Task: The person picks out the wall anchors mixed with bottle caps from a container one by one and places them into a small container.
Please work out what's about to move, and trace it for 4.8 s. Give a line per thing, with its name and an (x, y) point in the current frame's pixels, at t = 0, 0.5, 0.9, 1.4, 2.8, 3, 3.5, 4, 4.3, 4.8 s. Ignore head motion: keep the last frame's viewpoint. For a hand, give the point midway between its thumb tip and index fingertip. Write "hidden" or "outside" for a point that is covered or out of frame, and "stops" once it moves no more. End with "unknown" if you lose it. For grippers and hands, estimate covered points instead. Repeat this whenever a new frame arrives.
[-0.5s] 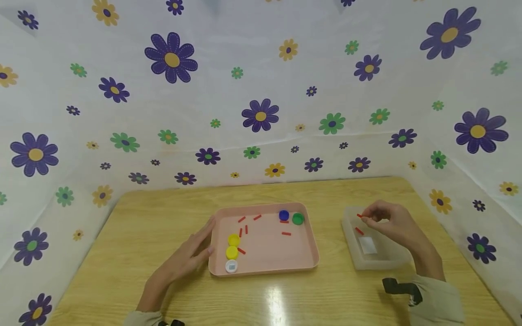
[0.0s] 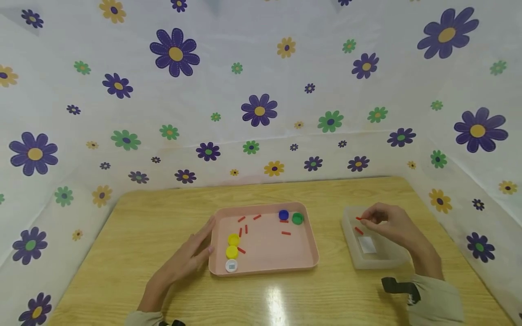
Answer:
red wall anchor: (360, 218) (359, 219) (357, 218) (355, 230) stops
right hand: (361, 220) (359, 220) (357, 219) (357, 219) (313, 215) (303, 214) (287, 221) (284, 227) (284, 229) (284, 232)

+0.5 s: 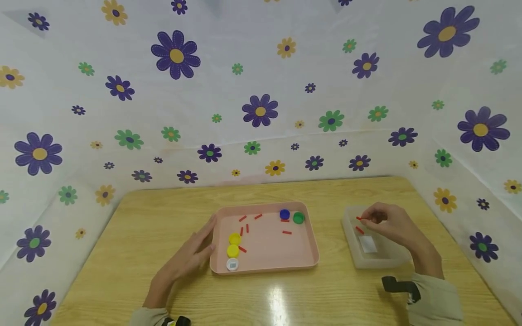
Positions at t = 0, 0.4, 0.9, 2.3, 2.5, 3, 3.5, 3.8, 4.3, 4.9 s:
red wall anchor: (360, 218) (359, 217) (357, 230) stops
right hand: (360, 220) (359, 219) (359, 218) (314, 214) (304, 214) (289, 221) (286, 227) (285, 229) (286, 232) (290, 229)

